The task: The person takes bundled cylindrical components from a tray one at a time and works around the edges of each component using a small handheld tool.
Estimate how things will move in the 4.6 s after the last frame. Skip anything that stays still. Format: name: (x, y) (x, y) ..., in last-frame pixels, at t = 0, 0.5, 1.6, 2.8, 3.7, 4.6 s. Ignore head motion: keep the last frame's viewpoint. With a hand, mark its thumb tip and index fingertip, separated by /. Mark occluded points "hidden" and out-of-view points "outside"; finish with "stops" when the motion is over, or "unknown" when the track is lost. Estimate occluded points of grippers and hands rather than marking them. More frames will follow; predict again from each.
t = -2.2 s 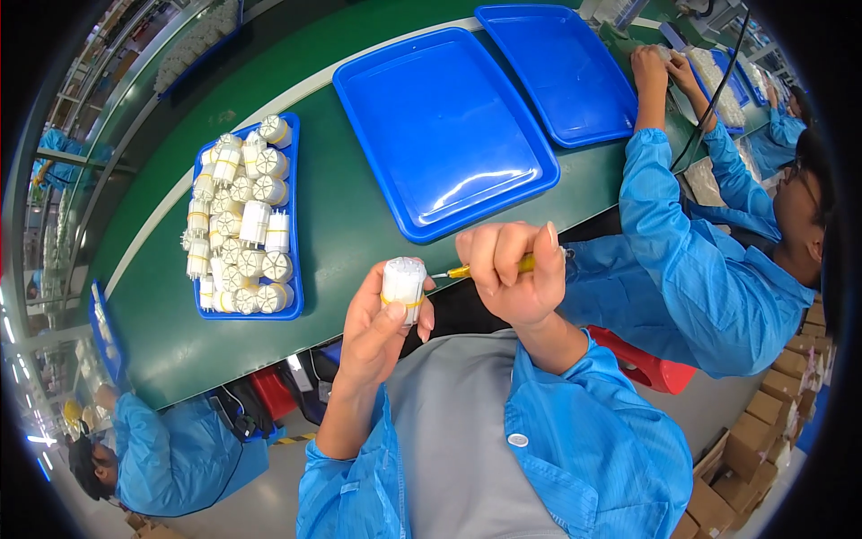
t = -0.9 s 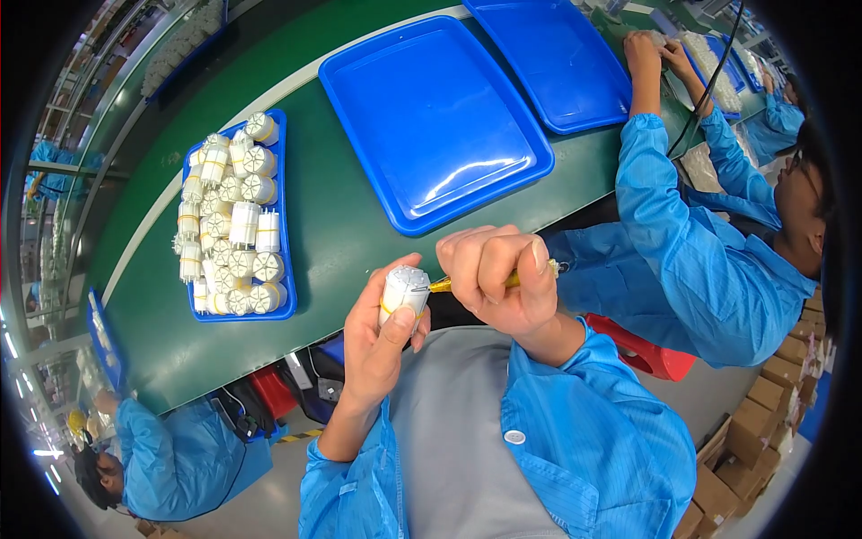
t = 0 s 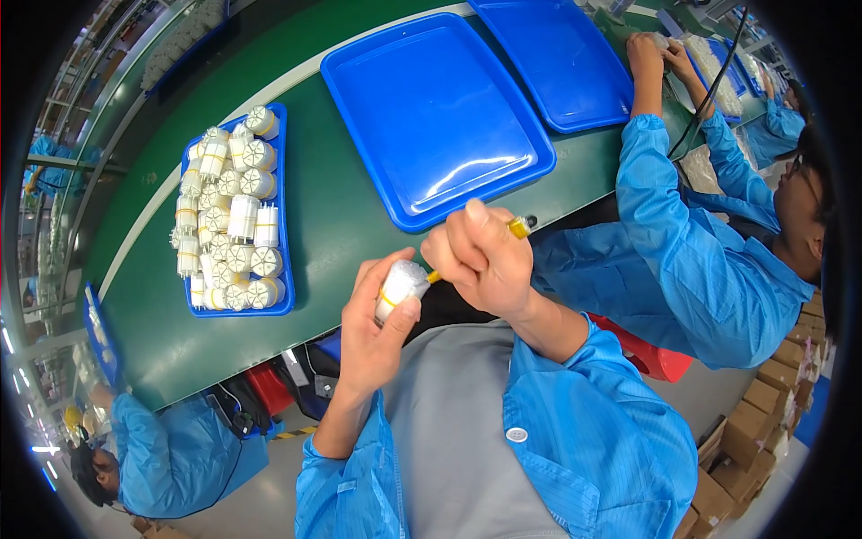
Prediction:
yellow-handled hand tool: (477, 251) (495, 270) (492, 276) (506, 257) (454, 244) (456, 251)
white component bundle with yellow band: (400, 291) (404, 293) (405, 297) (388, 291) (182, 230) (192, 227)
left hand: (415, 298)/(407, 258) (399, 299)/(415, 259) (401, 302)/(415, 261) (362, 293)/(399, 248) (195, 232)/(172, 223) (479, 111)/(470, 83)
right hand: (482, 199)/(483, 266) (533, 240)/(499, 292) (530, 247)/(497, 297) (547, 207)/(524, 268) (459, 209)/(457, 249) (447, 223)/(451, 262)

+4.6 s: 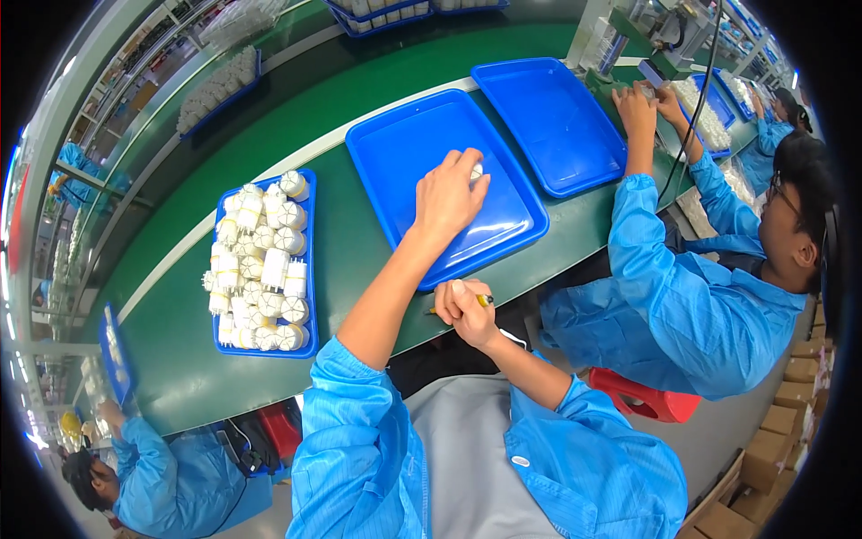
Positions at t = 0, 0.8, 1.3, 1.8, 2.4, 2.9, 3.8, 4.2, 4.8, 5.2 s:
yellow-handled hand tool: (465, 305) (465, 303) (450, 302) (490, 292) (491, 306) (485, 316) (487, 297) (485, 315) (489, 304) (482, 318)
white component bundle with yellow band: (473, 172) (351, 256) (393, 302) (394, 320) (408, 332) stops
left hand: (485, 181)/(477, 156) (361, 258)/(350, 240) (367, 301)/(378, 289) (404, 328)/(392, 299) (389, 324)/(416, 303) (423, 340)/(410, 303) (412, 333)/(418, 301) (414, 340)/(420, 311) (387, 323)/(415, 299) (409, 336)/(420, 306)
right hand: (457, 281)/(461, 315) (463, 280)/(462, 315) (412, 320)/(403, 282) (507, 262)/(480, 301) (539, 270)/(494, 322) (528, 289)/(488, 336) (525, 253)/(498, 308) (518, 291)/(492, 332) (528, 261)/(501, 313) (517, 292)/(489, 334)

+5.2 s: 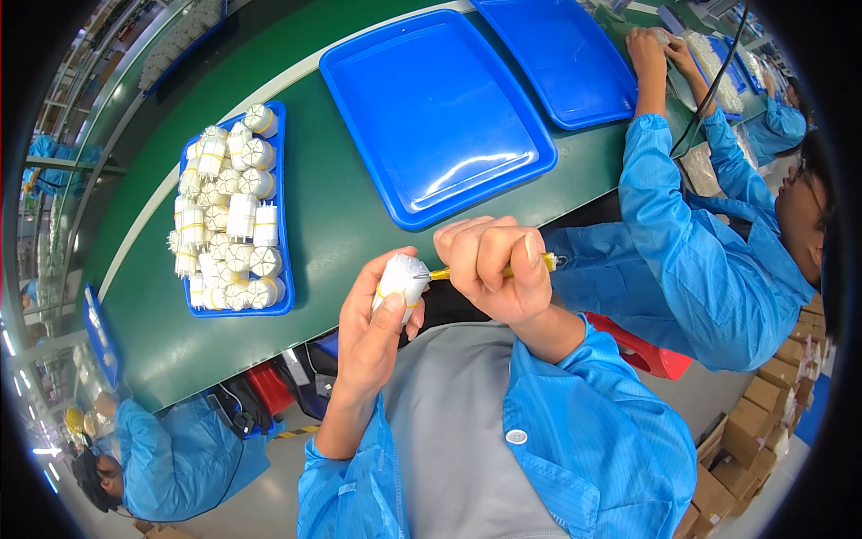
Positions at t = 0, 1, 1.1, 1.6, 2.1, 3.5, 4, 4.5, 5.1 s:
yellow-handled hand tool: (488, 269) (494, 258) (487, 258) (497, 243) (471, 250) (462, 257) (466, 256) (462, 257) (452, 251)
white component bundle with yellow band: (400, 286) (405, 285) (404, 286) (391, 283) (204, 269) (182, 293) stops
white component bundle with yellow band: hidden hidden hidden (460, 128) (460, 128) (460, 128) (460, 128) (460, 128) (309, 227)
left hand: (396, 291)/(408, 250) (393, 286)/(414, 248) (391, 284)/(414, 249) (356, 271)/(402, 243) (228, 274)/(206, 258) (182, 294)/(173, 270) (175, 288)/(166, 272) (464, 155)/(451, 105) (322, 225)/(313, 197)
right hand: (535, 240)/(495, 288) (538, 226)/(502, 279) (520, 227)/(492, 279) (541, 195)/(515, 255) (484, 216)/(478, 260) (469, 227)/(468, 265) (474, 227)/(473, 265) (451, 231)/(455, 269) (432, 236)/(440, 277)

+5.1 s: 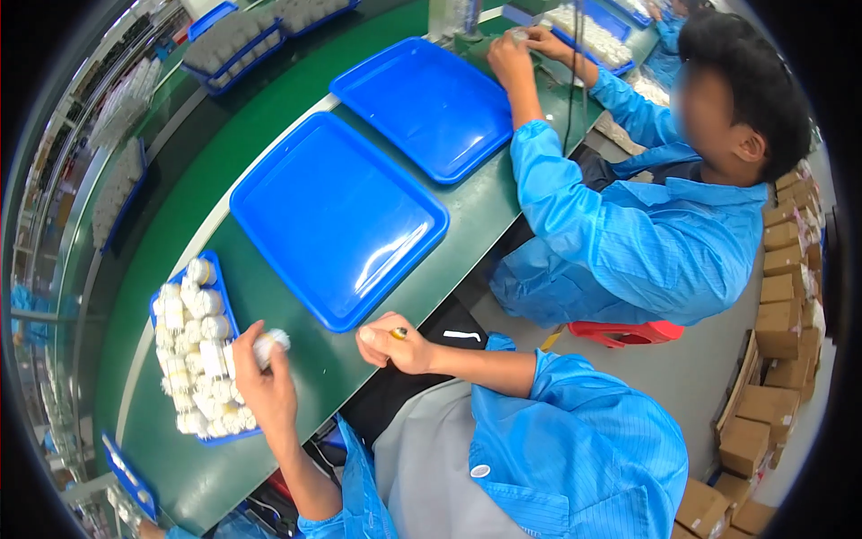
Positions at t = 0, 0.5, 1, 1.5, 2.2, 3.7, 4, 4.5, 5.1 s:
yellow-handled hand tool: (389, 333) (398, 335) (380, 345) (381, 346) (397, 370) (419, 346) (420, 346) (418, 351) (403, 370)
white component bundle with yellow band: (269, 348) (297, 341) (319, 360) (339, 374) (361, 384) (350, 396) (349, 397) (353, 394) (370, 398)
left hand: (278, 343)/(264, 322) (306, 343)/(291, 325) (308, 367)/(309, 350) (363, 375)/(334, 343) (384, 380)/(360, 362) (349, 403)/(359, 360) (333, 399)/(351, 354) (337, 398)/(353, 353) (392, 399)/(373, 363)
right hand: (366, 328)/(388, 357) (378, 323)/(398, 350) (354, 368)/(339, 338) (351, 370)/(351, 350) (421, 351)/(417, 378) (449, 298)/(438, 354) (451, 298)/(439, 355) (452, 303)/(438, 361) (415, 354)/(422, 378)

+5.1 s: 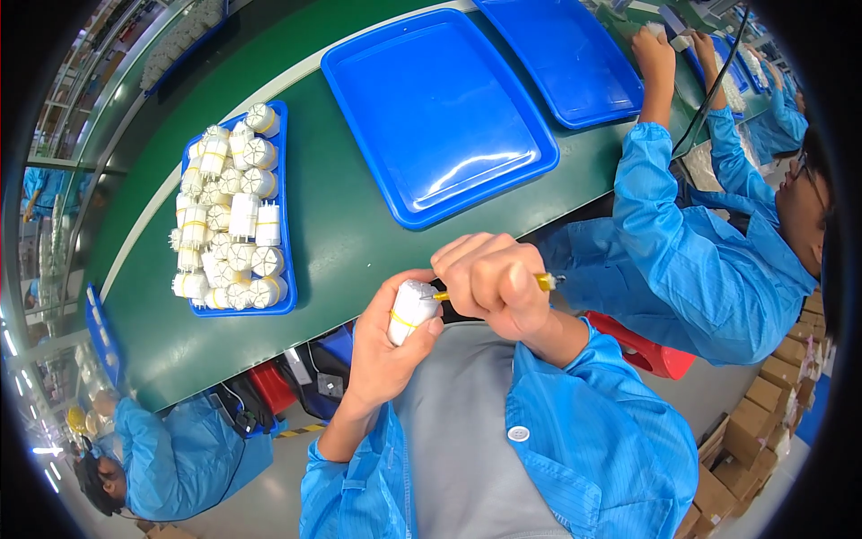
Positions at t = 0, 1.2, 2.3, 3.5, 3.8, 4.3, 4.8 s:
yellow-handled hand tool: (490, 288) (483, 245) (473, 248) (453, 247) (445, 244) stops
white component bundle with yellow band: (412, 313) (409, 291) (318, 295) hidden hidden hidden hidden
white component bundle with yellow band: hidden (451, 92) (451, 92) (385, 137) (408, 152) (340, 210) (335, 212)
left hand: (439, 321)/(428, 275) (412, 296)/(428, 256) (331, 294)/(323, 248) (387, 149)/(370, 117) (393, 165)/(381, 134) (331, 211)/(320, 189) (332, 212)/(324, 197)
right hand: (528, 271)/(497, 305) (514, 192)/(494, 259) (488, 208)/(477, 255) (429, 228)/(430, 264) stops

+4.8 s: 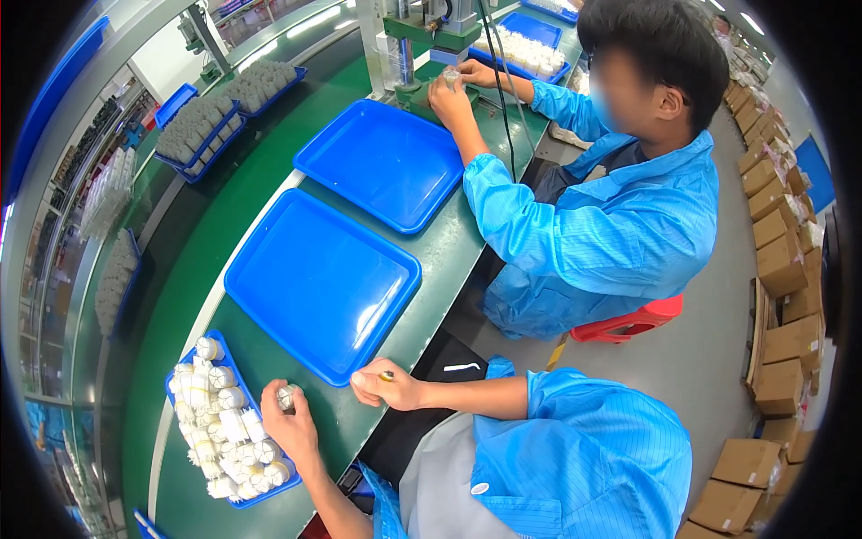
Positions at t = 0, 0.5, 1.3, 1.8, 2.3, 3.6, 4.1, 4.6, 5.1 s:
yellow-handled hand tool: (377, 377) (384, 376) (377, 389) (385, 401) (369, 404) (387, 381) (392, 387) (390, 385) (386, 382)
white component bundle with yellow band: (287, 399) (282, 399) (312, 439) (332, 444) (346, 440) (320, 447) (323, 454) (319, 452) (309, 445)
left hand: (295, 394)/(284, 386) (297, 389)/(287, 384) (354, 433)/(330, 407) (375, 437)/(362, 414) (385, 432)/(369, 416) (332, 446)/(341, 404) (340, 456)/(343, 409) (326, 452)/(340, 408) (314, 449)/(331, 406)
right hand: (355, 377)/(379, 398) (357, 375)/(379, 397) (350, 408)/(346, 402) (401, 357)/(405, 408) (352, 385)/(390, 408) (394, 324)/(408, 379) (400, 333)/(412, 388) (397, 333)/(410, 386) (392, 332)/(405, 382)

